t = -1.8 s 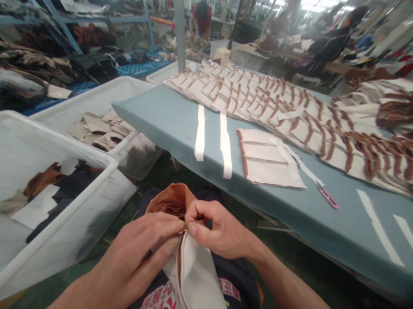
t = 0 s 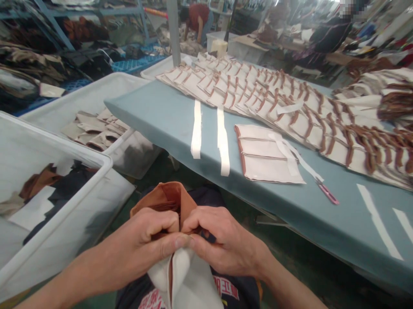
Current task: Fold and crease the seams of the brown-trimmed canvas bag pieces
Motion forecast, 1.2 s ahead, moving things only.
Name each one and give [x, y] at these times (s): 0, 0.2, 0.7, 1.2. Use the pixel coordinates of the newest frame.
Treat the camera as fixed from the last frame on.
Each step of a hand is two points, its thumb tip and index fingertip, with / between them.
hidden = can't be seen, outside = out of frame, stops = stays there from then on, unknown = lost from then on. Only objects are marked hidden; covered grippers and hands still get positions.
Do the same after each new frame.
brown-trimmed canvas bag piece: [181, 257] [177, 259] [176, 252] [188, 249]
left hand: [189, 231]/[161, 250] [175, 232]/[154, 254] [203, 245]/[168, 279] [184, 234]/[159, 263]
right hand: [183, 239]/[187, 246] [181, 243]/[182, 248] [197, 216]/[199, 232] [201, 203]/[210, 226]

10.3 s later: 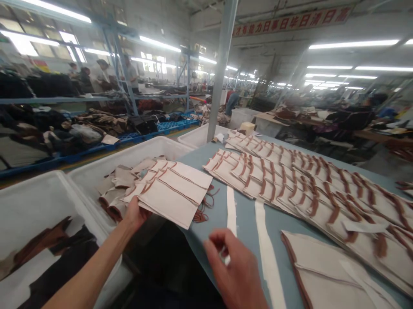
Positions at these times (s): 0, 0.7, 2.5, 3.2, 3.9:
stack of canvas bag pieces: [173, 191] [177, 182] stops
left hand: [145, 187]/[149, 189] [150, 193]/[157, 190] unknown
right hand: [202, 229]/[201, 232] [186, 189]/[187, 194] outside unknown

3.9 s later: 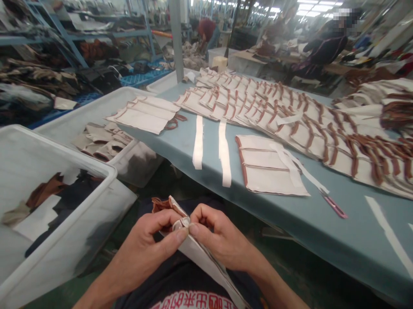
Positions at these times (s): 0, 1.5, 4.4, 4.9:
brown-trimmed canvas bag piece: [197, 249] [170, 235] hidden hidden
white fabric strip: [288, 119] [288, 119] [283, 121] [290, 95]
left hand: [188, 228]/[180, 245] [174, 215]/[167, 236] unknown
right hand: [184, 226]/[195, 232] [170, 229]/[181, 236] [294, 106]/[299, 107] [287, 90]/[283, 101]

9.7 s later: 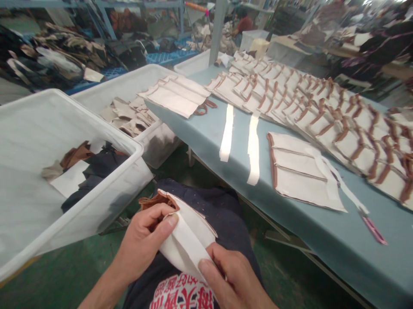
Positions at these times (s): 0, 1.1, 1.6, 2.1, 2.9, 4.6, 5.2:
brown-trimmed canvas bag piece: [179, 236] [202, 252] [203, 245] [219, 245] [208, 256] [235, 266] [231, 263]
white fabric strip: [190, 243] [205, 281] [207, 264] [227, 278] [214, 285] hidden hidden
left hand: [181, 217]/[178, 231] [199, 236]/[178, 256] [200, 227]/[201, 245] unknown
right hand: [200, 259]/[206, 270] [192, 253]/[212, 245] [212, 240]/[213, 238] [221, 239]/[237, 245] [219, 254]/[227, 268] [252, 300]/[260, 254] [233, 244]/[250, 238]

